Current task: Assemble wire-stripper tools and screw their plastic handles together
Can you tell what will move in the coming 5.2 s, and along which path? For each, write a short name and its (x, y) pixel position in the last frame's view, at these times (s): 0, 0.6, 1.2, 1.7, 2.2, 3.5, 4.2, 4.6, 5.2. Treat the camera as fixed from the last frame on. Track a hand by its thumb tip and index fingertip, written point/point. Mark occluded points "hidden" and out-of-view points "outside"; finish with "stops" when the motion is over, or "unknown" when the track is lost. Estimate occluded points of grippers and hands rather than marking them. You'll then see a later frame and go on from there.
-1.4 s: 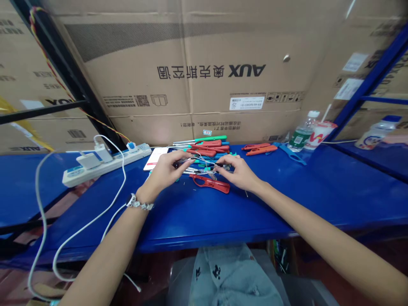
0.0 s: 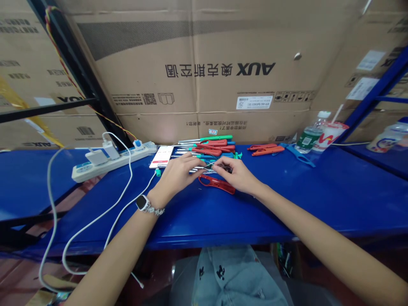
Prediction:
right hand: (212, 167)/(214, 171) (216, 170)/(215, 172) (214, 171)/(211, 172) (215, 172)/(213, 174) (215, 172)/(213, 175) (220, 171)/(212, 176) (218, 172)/(211, 175) (216, 172)/(211, 177) (210, 167)/(212, 174)

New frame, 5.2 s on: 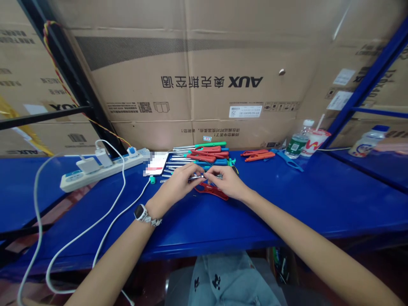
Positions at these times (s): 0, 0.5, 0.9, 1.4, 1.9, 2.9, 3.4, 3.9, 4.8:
red plastic handle shell: (214, 191) (214, 191) (214, 191) (214, 191) (214, 191) (214, 191) (211, 191) (207, 195) (204, 201)
metal tube and wire assembly: (203, 176) (204, 177) (205, 176) (205, 177) (206, 180) (211, 178) (208, 183) (207, 182) (205, 189)
left hand: (204, 176)/(203, 176) (203, 177)/(201, 180) (202, 178)/(202, 179) (204, 181)/(209, 178) (204, 182)/(205, 182) (200, 174)/(200, 177) (199, 179)/(197, 185) (197, 180)/(195, 187) (206, 208)/(198, 205)
right hand: (204, 173)/(206, 181) (204, 181)/(205, 181) (205, 180)/(207, 182) (205, 182)/(209, 183) (206, 182)/(209, 186) (224, 182)/(223, 181) (218, 190)/(219, 190) (219, 185)/(217, 186) (213, 189)/(210, 189)

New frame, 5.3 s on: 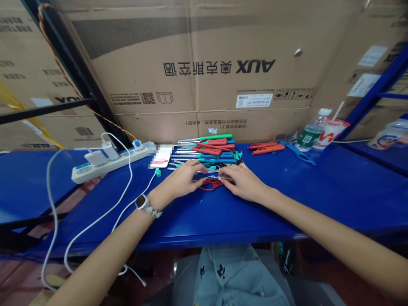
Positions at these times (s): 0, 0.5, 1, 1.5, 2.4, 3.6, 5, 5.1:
red plastic handle shell: (211, 183) (213, 180) (216, 180) (214, 181) (214, 186) (219, 185) (219, 182) (218, 181)
left hand: (206, 179)/(208, 176) (211, 188)/(210, 174) (210, 178)/(211, 176) (211, 175)/(212, 178) (213, 180)/(214, 182) (222, 190)/(217, 192) (217, 187)/(213, 190) (216, 186)/(211, 188)

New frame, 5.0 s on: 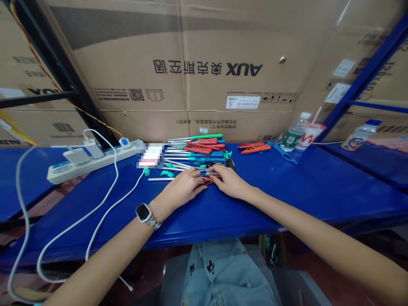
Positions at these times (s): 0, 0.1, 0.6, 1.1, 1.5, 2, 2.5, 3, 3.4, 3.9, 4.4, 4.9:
red plastic handle shell: (208, 180) (208, 179) (212, 178) (210, 180) (211, 181) (209, 181) (208, 182) (197, 183) stops
metal tube and wire assembly: (206, 174) (206, 174) (207, 175) (208, 177) (209, 178) (208, 177) (207, 178) (191, 179) stops
left hand: (207, 186)/(202, 188) (206, 185)/(201, 186) (207, 185)/(207, 186) (207, 185)/(207, 187) (206, 185)/(207, 182) (210, 183)/(212, 177) (209, 184)/(212, 178) (180, 181)/(188, 179) (181, 180)/(187, 179) (181, 183)/(187, 180) (184, 180)/(190, 180) (179, 179)/(187, 180)
right hand: (210, 176)/(207, 175) (211, 175)/(207, 174) (212, 172)/(210, 174) (214, 179)/(212, 178) (216, 181)/(212, 178) (218, 183)/(210, 174) (212, 187)/(207, 172) (209, 184)/(204, 174) (200, 178)/(197, 181) stops

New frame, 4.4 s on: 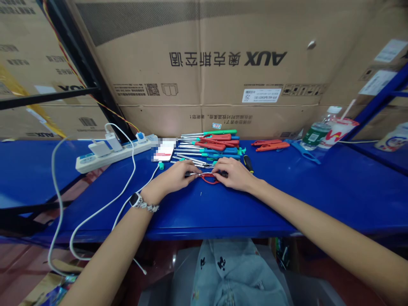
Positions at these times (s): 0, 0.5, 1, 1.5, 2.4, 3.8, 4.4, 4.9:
left hand: (197, 175)/(203, 176) (192, 174)/(200, 175) (190, 175)/(197, 174) (192, 173)/(198, 174) (204, 175)/(208, 171) stops

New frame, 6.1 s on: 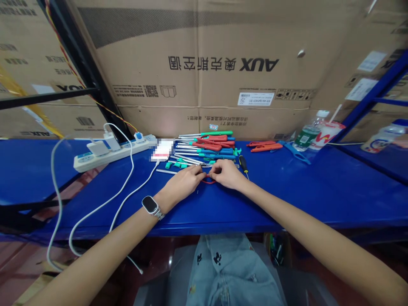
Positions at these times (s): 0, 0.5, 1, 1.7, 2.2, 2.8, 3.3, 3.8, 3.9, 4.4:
metal tube and wire assembly: (207, 174) (206, 175) (207, 175) (209, 174) (207, 175) (207, 175) (207, 175) (201, 173) (200, 173) (195, 173)
left hand: (201, 178)/(205, 177) (199, 181)/(204, 179) (199, 181)/(205, 178) (199, 180)/(208, 173) (201, 181)/(207, 178) (201, 180)/(207, 178) (202, 179)/(206, 176) (191, 169)/(197, 167) (190, 171)/(193, 168) (186, 175)/(192, 170)
right hand: (212, 174)/(211, 178) (210, 183)/(207, 179) (213, 180)/(212, 179) (213, 187)/(213, 179) (211, 181)/(210, 178) (211, 180)/(210, 177) (213, 181)/(211, 179) (216, 180)/(214, 176) (216, 180)/(213, 176) (200, 175)/(199, 174)

